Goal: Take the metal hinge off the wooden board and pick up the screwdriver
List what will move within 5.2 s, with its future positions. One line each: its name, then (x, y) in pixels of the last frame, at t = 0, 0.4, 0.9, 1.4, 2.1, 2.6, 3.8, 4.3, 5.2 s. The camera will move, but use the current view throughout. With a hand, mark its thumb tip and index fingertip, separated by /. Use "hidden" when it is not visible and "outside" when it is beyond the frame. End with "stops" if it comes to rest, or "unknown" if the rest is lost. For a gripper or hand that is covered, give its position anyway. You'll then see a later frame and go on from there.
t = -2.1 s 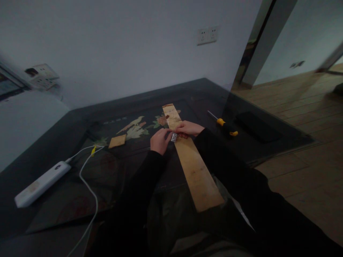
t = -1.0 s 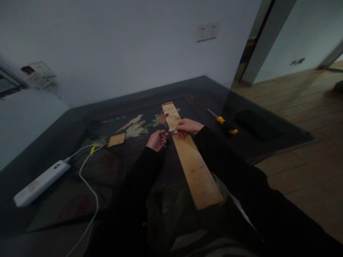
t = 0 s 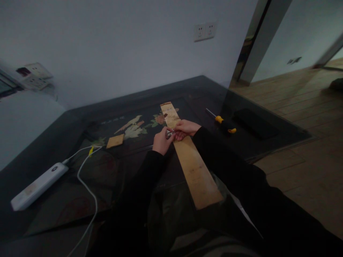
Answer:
small metal hinge: (170, 133) (171, 133) hidden hidden hidden (170, 128) (165, 131) (165, 132) (159, 133)
left hand: (174, 135)/(172, 133) (175, 134)/(172, 133) (175, 134)/(172, 134) (173, 134)/(170, 133) (171, 133)/(171, 136) (167, 126)/(165, 131) (160, 122)/(161, 129) (158, 124)/(161, 131) (121, 137)/(122, 143)
right hand: (173, 131)/(174, 135) (174, 131)/(174, 135) (173, 131)/(174, 136) (172, 130)/(175, 134) (173, 131)/(172, 132) (171, 133)/(169, 132) (165, 131)/(166, 131) (163, 132)/(165, 133) (162, 134)/(164, 134)

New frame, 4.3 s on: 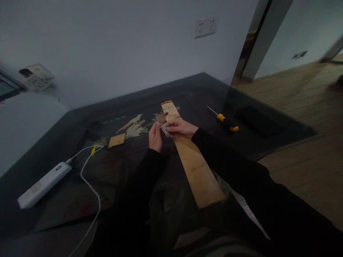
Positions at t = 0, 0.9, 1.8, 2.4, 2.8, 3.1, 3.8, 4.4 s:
small metal hinge: (165, 131) (160, 132) (142, 142) (125, 157) (125, 162) stops
left hand: (158, 123)/(161, 130) (122, 136)/(123, 142) (121, 150)/(124, 148) (130, 153)/(133, 145) (132, 151)/(136, 142) (126, 154)/(129, 147) (124, 150)/(123, 150) (110, 150)/(114, 147)
right hand: (164, 131)/(165, 131) (162, 133)/(165, 133) (156, 143)/(154, 142) (137, 153)/(136, 154) (142, 155)/(138, 157) (143, 158)/(137, 159) (162, 152)/(156, 147) (187, 190)/(183, 165)

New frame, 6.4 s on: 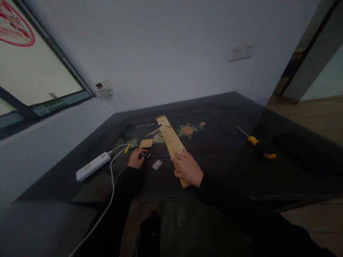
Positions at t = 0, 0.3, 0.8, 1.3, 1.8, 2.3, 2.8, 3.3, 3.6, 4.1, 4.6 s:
long wooden board: (175, 147) (173, 147) (172, 151) (171, 153) stops
yellow and black screwdriver: (257, 144) (257, 144) (257, 144) (257, 144) (256, 143) (244, 139) (174, 154) (149, 138) (139, 140) (143, 139) (145, 138)
left hand: (142, 156)/(147, 152) (146, 154)/(150, 152) (152, 155)/(153, 152) (159, 165)/(161, 159) (152, 165)/(156, 161) (154, 165)/(157, 161) (167, 159)/(169, 154) (148, 141)/(150, 144) (140, 142)/(138, 142) (142, 141)/(141, 141) (144, 139)/(144, 137)
right hand: (174, 172)/(170, 159) (174, 174)/(169, 160) (167, 178)/(166, 164) (185, 165)/(184, 153) (252, 144)/(253, 134) (240, 140)/(234, 133) (174, 155)/(170, 145) (185, 143)/(183, 136) (201, 142)/(199, 138) (199, 147)/(196, 146) (198, 149)/(195, 149)

